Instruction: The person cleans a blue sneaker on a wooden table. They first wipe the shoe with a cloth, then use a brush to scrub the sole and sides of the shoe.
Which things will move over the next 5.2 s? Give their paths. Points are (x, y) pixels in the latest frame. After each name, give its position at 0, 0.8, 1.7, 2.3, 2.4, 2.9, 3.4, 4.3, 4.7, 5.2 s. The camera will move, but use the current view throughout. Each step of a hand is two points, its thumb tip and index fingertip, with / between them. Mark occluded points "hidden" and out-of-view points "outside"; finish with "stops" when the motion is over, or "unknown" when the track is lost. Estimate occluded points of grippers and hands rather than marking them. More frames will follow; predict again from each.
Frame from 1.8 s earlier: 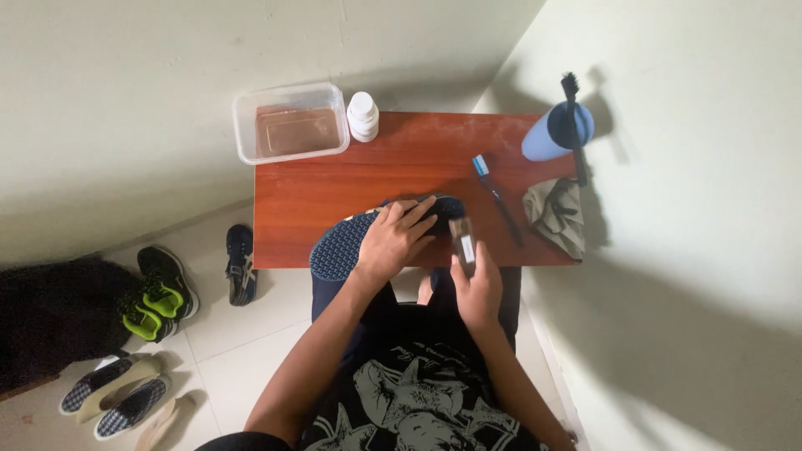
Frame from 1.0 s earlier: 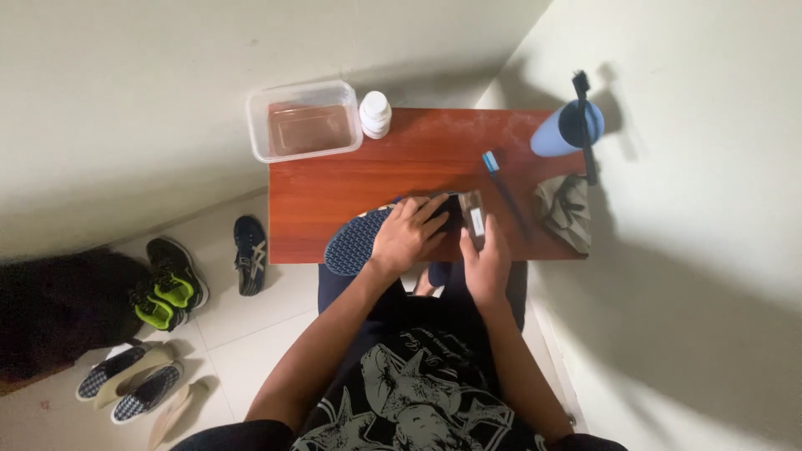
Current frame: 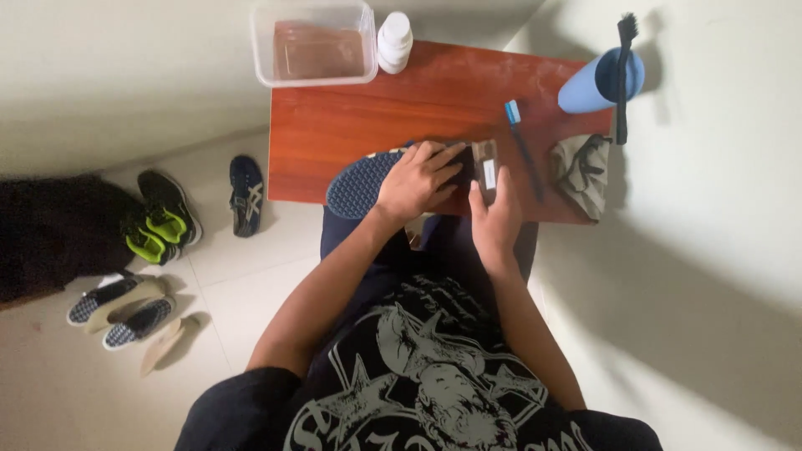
navy blue sneaker: (400, 178) (402, 179) (404, 173) (403, 172) (403, 173) (407, 172) (408, 171) (410, 168) (408, 169) (417, 170)
wooden shoe brush with white label: (486, 169) (490, 192) (499, 174) (493, 179) (496, 156) (488, 192) (499, 157) (495, 147) (485, 167) (517, 186)
left hand: (452, 186)/(457, 166) (452, 187)/(458, 165) (454, 186)/(458, 163) (457, 180)/(459, 160) (456, 182)/(460, 161) (455, 181)/(462, 159) (459, 179)/(462, 159) (461, 174)/(465, 156) (467, 173)/(463, 158) (451, 179)/(454, 164)
right hand: (472, 184)/(502, 170) (473, 203)/(502, 189) (482, 186)/(509, 174) (480, 195)/(507, 177) (482, 170)/(511, 155) (473, 206)/(502, 190) (485, 172)/(513, 157) (483, 164)/(506, 146) (473, 178)/(498, 160) (500, 202)/(530, 190)

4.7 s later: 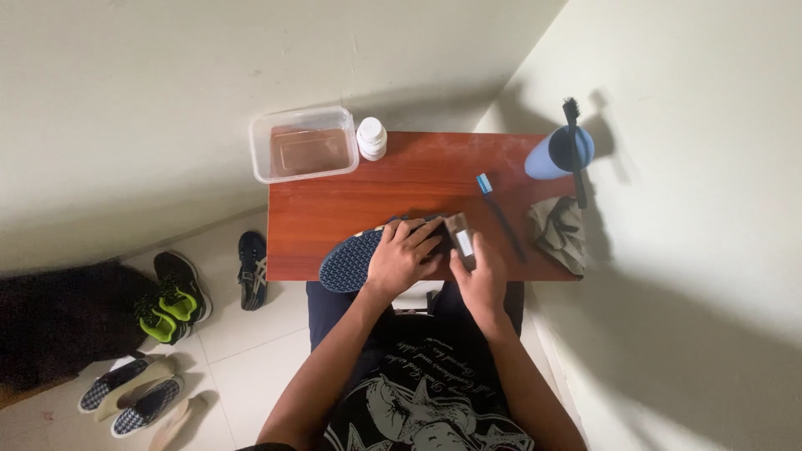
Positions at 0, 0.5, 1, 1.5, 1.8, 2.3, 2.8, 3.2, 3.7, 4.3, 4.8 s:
wooden shoe brush with white label: (461, 241) (496, 253) (477, 243) (471, 230) (472, 228) (474, 241) (474, 249) (467, 234) (472, 229) (472, 225) (475, 223)
left hand: (442, 251)/(437, 238) (427, 260)/(428, 247) (425, 265)/(429, 249) (429, 264)/(434, 245) (430, 263)/(435, 243) (427, 256)/(433, 245) (429, 258)/(433, 245) (428, 252)/(428, 235) stops
right hand: (451, 252)/(473, 233) (481, 269)/(509, 255) (467, 260)/(482, 245) (460, 248)/(482, 233) (462, 245)/(486, 230) (461, 258)/(485, 241) (462, 262)/(482, 244) (457, 250)/(482, 233) (462, 244)/(490, 227) stops

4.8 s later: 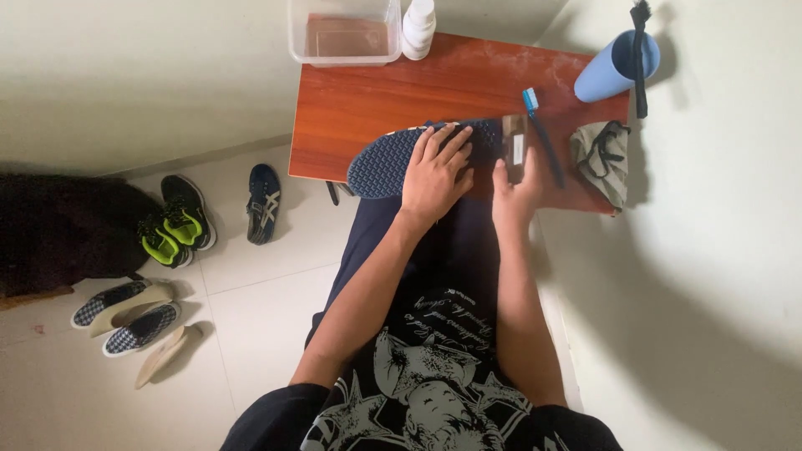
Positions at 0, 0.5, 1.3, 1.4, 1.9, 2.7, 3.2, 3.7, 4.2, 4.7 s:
right hand: (501, 162)/(531, 149) (501, 168)/(525, 145) (499, 159)/(524, 143) (493, 164)/(512, 147) (509, 155)/(530, 140) (506, 154)/(532, 139) (506, 155)/(527, 138) (492, 160)/(517, 141) (492, 163)/(513, 146) (502, 166)/(525, 147)

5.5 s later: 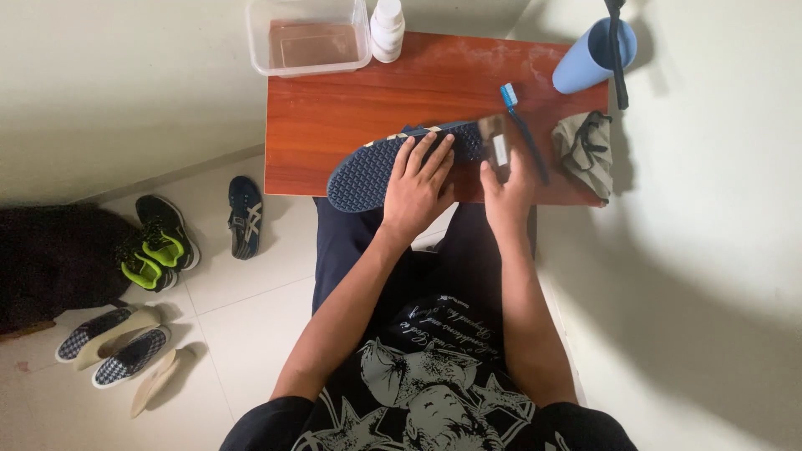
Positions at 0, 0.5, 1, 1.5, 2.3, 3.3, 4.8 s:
right hand: (486, 164)/(504, 145) (480, 161)/(503, 147) (473, 171)/(491, 151) (473, 168)/(489, 153) (476, 167)/(491, 151) (485, 153)/(502, 141) (481, 156)/(497, 150)

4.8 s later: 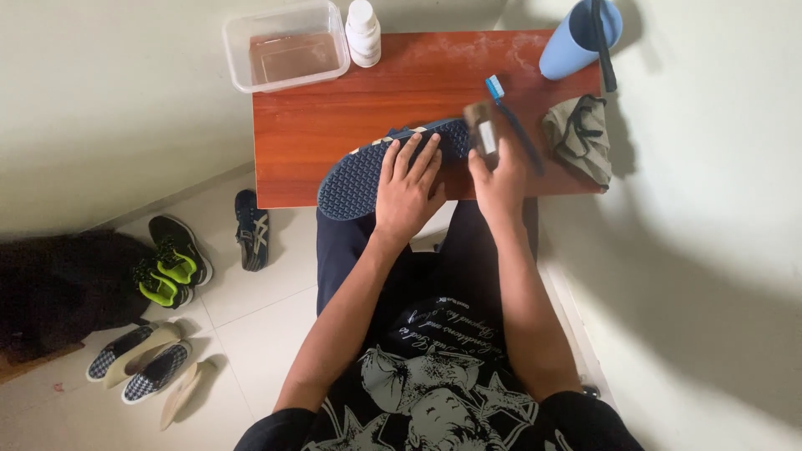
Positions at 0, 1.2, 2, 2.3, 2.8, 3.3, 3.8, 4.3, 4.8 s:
wooden shoe brush with white label: (482, 134) (478, 149) (483, 125) (485, 125) (483, 137) (467, 152) (482, 146) (480, 149) (469, 153)
right hand: (471, 151)/(488, 143) (463, 165)/(480, 168) (470, 142)/(502, 124) (472, 144)/(500, 127) (471, 157)/(502, 135) (457, 169)/(483, 151) (468, 164)/(493, 150) (470, 167)/(492, 154) (458, 171)/(483, 154)

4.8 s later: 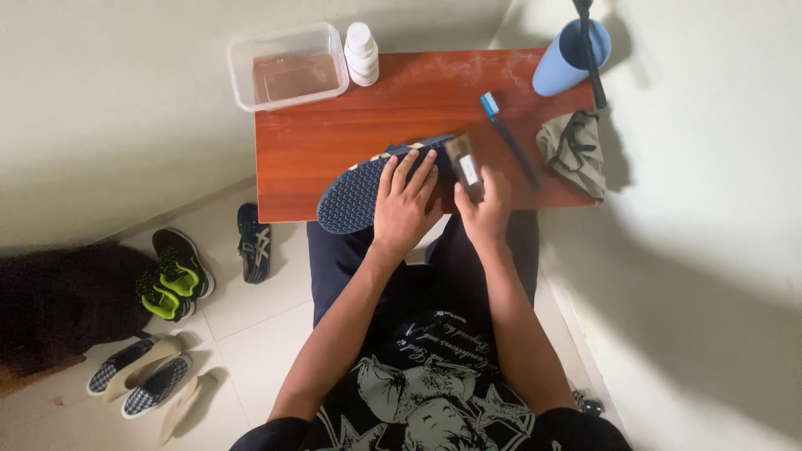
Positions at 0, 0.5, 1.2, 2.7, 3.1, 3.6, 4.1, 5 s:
wooden shoe brush with white label: (465, 167) (475, 143) (483, 143) (470, 159) (477, 145) (463, 136) (472, 140) (466, 169)
right hand: (455, 184)/(479, 168) (462, 164)/(484, 152) (472, 163)/(489, 149) (464, 179)/(481, 155) (465, 165)/(484, 150) (452, 157)/(469, 148) (460, 161)/(477, 148) (457, 185)/(473, 178)

